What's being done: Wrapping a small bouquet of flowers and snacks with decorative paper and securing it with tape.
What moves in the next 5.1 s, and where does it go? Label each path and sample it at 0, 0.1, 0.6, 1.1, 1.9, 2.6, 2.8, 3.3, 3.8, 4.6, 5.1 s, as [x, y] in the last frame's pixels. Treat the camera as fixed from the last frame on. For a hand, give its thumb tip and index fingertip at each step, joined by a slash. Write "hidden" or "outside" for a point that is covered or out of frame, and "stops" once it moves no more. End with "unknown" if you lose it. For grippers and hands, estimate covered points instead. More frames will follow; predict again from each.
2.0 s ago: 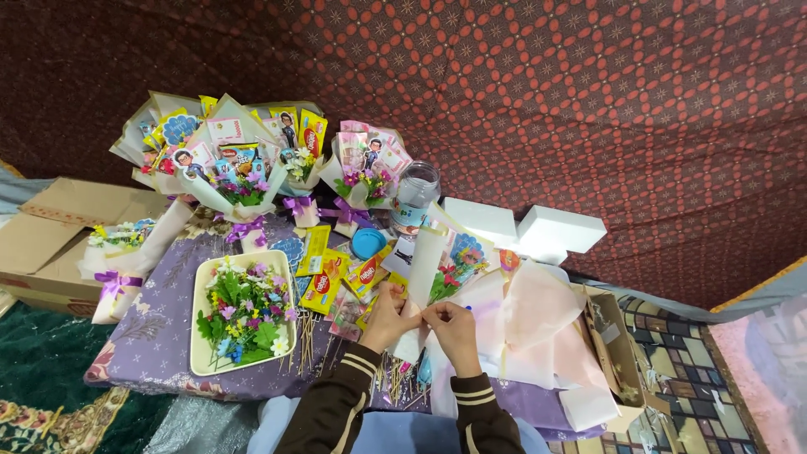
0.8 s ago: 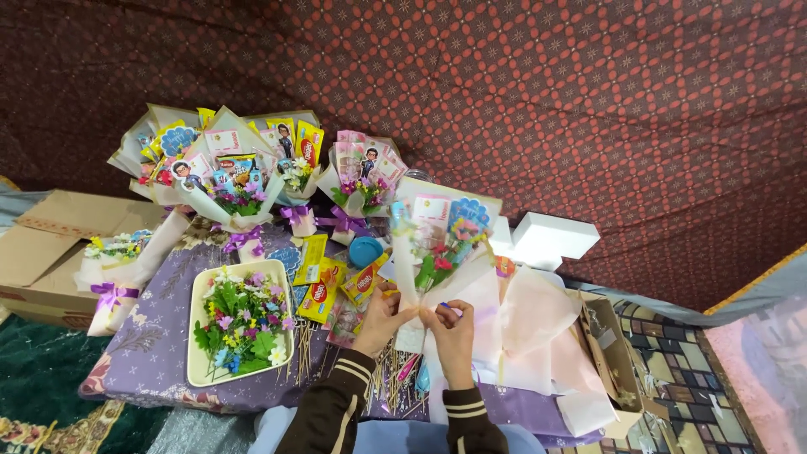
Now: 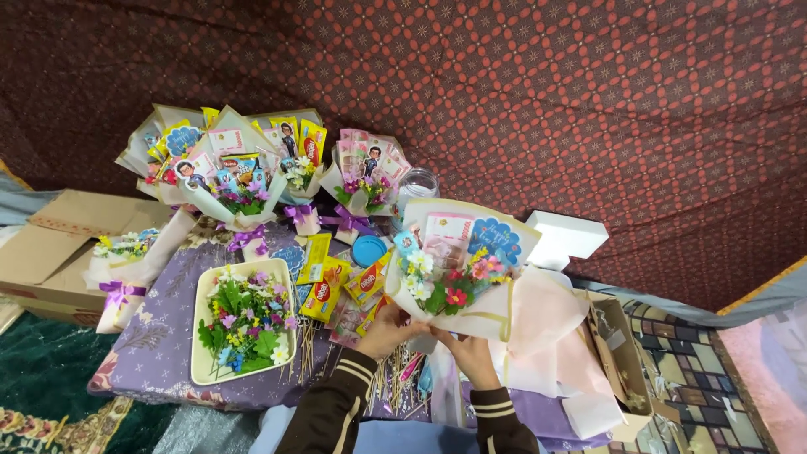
flower and snack bouquet in translucent wrap: [454, 269] [454, 271] [427, 272] [440, 254] [450, 250] [400, 242] [402, 243] [411, 247] [406, 252] [381, 250] [382, 242]
blue tape dispenser: hidden hidden hidden hidden [457, 321] [462, 316] [463, 314] [444, 318] [434, 313] [416, 316] [419, 304]
left hand: [424, 331]/[424, 310] [422, 334]/[422, 313] [413, 336]/[409, 308] [420, 315]/[418, 291] [428, 315]/[424, 299] [416, 308]/[409, 288] [416, 312]/[407, 289] [421, 310]/[411, 294] [401, 322]/[398, 303] [380, 331]/[379, 302] [387, 313]/[384, 295]
right hand: [435, 331]/[441, 314] [435, 336]/[436, 318] [443, 335]/[437, 319] [429, 330]/[441, 311] [438, 314]/[454, 316] [435, 336]/[440, 309] [442, 337]/[446, 308] [455, 317]/[471, 319] [426, 324]/[438, 300] [435, 321]/[444, 331] [434, 318]/[445, 317]

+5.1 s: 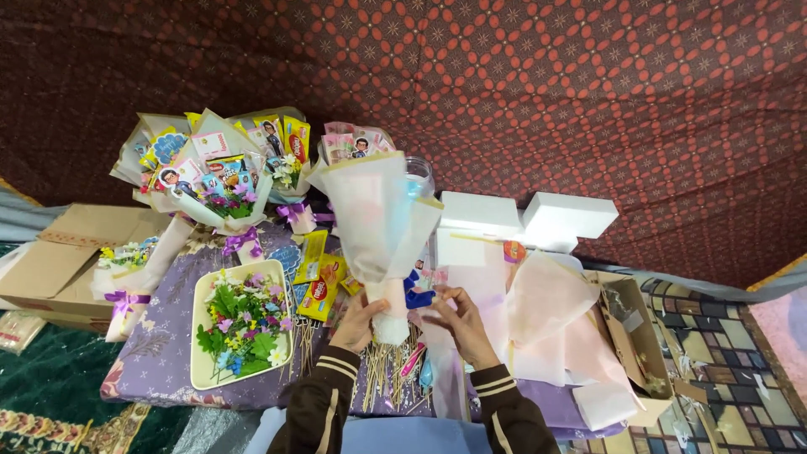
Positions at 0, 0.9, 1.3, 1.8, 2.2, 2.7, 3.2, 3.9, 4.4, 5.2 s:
flower and snack bouquet in translucent wrap: [378, 233] [419, 262] [418, 264] [416, 261] [418, 260] [418, 261] [418, 261] [418, 258] [423, 264] [442, 283]
blue tape dispenser: [417, 293] [430, 308] [433, 309] [429, 312] [432, 313] [435, 314] [428, 314] [425, 313] hidden hidden
left hand: [387, 304]/[384, 286] [408, 320]/[399, 309] [409, 323]/[401, 312] [407, 320]/[397, 309] [407, 323]/[396, 309] [406, 323]/[397, 314] [408, 323]/[396, 311] [410, 324]/[396, 308] [408, 329]/[397, 316] [405, 343]/[400, 333]
right hand: [433, 306]/[444, 304] [428, 315]/[425, 310] [411, 316]/[409, 283] [408, 312]/[412, 290] [405, 313]/[425, 294] [413, 317]/[423, 291] [407, 319]/[416, 294] [399, 315]/[405, 302] [404, 311]/[396, 313] [407, 316]/[391, 324]

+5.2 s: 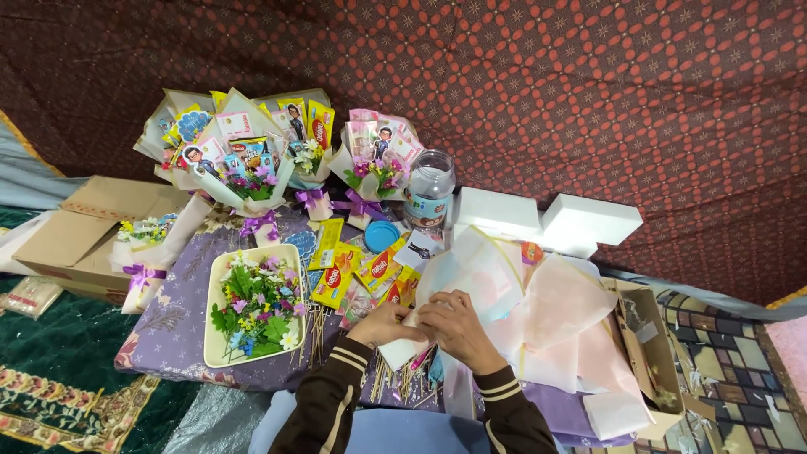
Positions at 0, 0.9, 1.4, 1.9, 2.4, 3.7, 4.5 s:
flower and snack bouquet in translucent wrap: [467, 282] [470, 261] [435, 232] [446, 241] [442, 239] [442, 273] [454, 257]
left hand: [423, 339]/[417, 329] [431, 329]/[424, 313] [429, 312]/[420, 277] [424, 302]/[422, 285] [422, 305]/[414, 283] [394, 298]/[418, 308] [431, 326]/[427, 297]
right hand: [431, 313]/[414, 320] [431, 308]/[440, 304] [417, 303]/[445, 289] [458, 312]/[444, 291] [458, 310]/[453, 291] [442, 324]/[442, 319] [442, 320]/[442, 314]

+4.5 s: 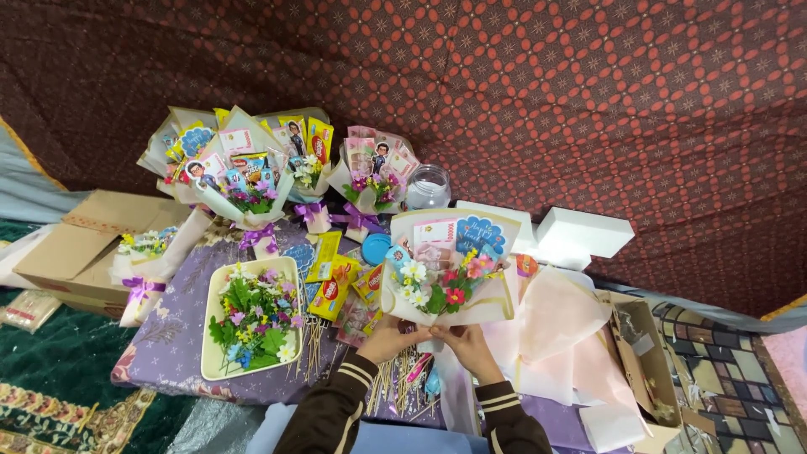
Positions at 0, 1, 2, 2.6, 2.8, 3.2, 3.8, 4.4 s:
flower and snack bouquet in translucent wrap: [448, 269] [362, 231] [353, 237] [404, 247] [420, 253] [449, 264] [441, 265] [363, 230]
blue tape dispenser: hidden [452, 322] [496, 316] stops
left hand: [425, 337]/[422, 308] [383, 297]/[376, 287] [357, 297]/[350, 287] [413, 308]/[398, 298] [426, 318]/[413, 305] [429, 337]/[425, 306] [427, 342]/[420, 313] [390, 292]/[377, 283]
right hand: [436, 331]/[437, 325] [465, 306]/[461, 305] [468, 338]/[465, 312] [464, 325]/[474, 314] [444, 326]/[449, 312] [442, 324]/[444, 316] [429, 333]/[439, 324] [455, 324]/[456, 319]

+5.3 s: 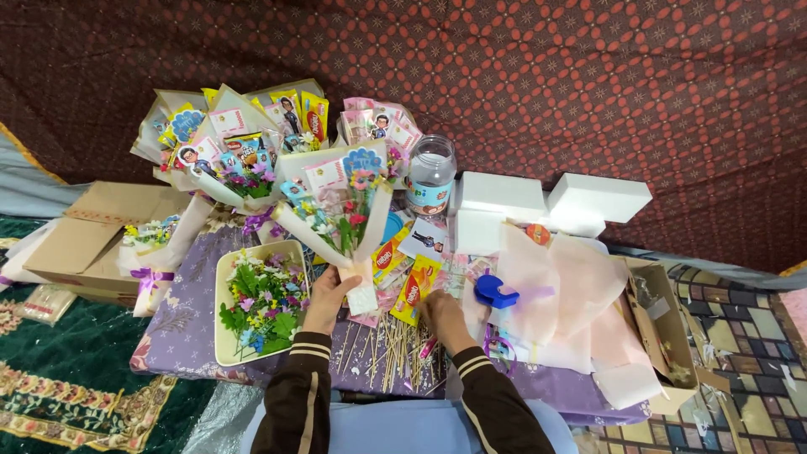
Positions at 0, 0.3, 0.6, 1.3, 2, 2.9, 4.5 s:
flower and snack bouquet in translucent wrap: [338, 217] [363, 219] [360, 218] [384, 220] [409, 235] [440, 258] [435, 255]
strip of translucent wrapping paper: [456, 376] [476, 372] stops
small light blue snack packet: [458, 347] [461, 345] [461, 351] [462, 350] [460, 286] [434, 327] [434, 327]
left hand: [362, 281]/[351, 262] [375, 283]/[365, 268] [375, 282]/[365, 267] [388, 286]/[380, 269] [408, 302]/[401, 282] [419, 318]/[414, 297] [401, 302]/[413, 300]
right hand: [417, 304]/[425, 306] [465, 296]/[462, 286] [455, 301]/[451, 295] [467, 338]/[463, 332] [457, 301]/[465, 286] [419, 249]/[423, 217] [408, 296]/[415, 295]

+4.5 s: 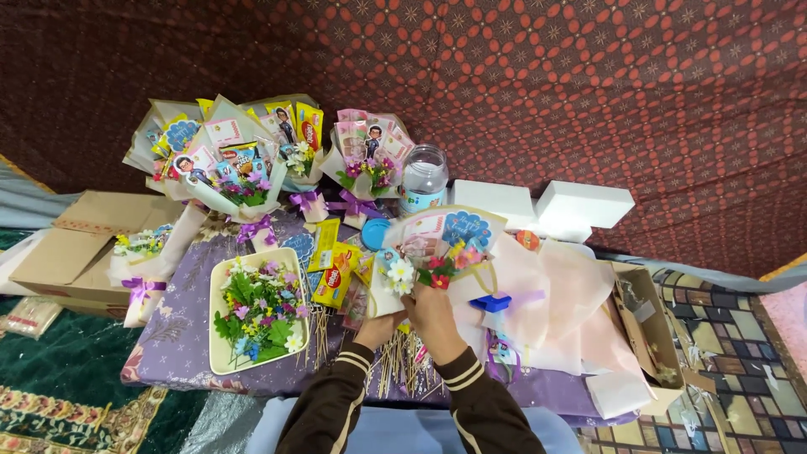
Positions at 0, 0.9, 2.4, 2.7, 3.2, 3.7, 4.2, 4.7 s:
flower and snack bouquet in translucent wrap: [431, 256] [433, 250] [430, 246] [426, 242] [423, 241] [413, 239] [405, 246] [407, 249]
left hand: [398, 302]/[410, 301] [410, 311]/[403, 290] [420, 309]/[412, 290] [412, 306]/[396, 279] [418, 309]/[408, 296] [412, 297]/[403, 286] [411, 302]/[397, 290] [413, 302]/[399, 295]
right hand: [406, 296]/[412, 295] [420, 302]/[417, 279] [421, 288]/[422, 285] [416, 292]/[414, 287] [418, 298]/[408, 283] [448, 286]/[449, 288] [433, 326]/[446, 312] [516, 322]/[525, 320]

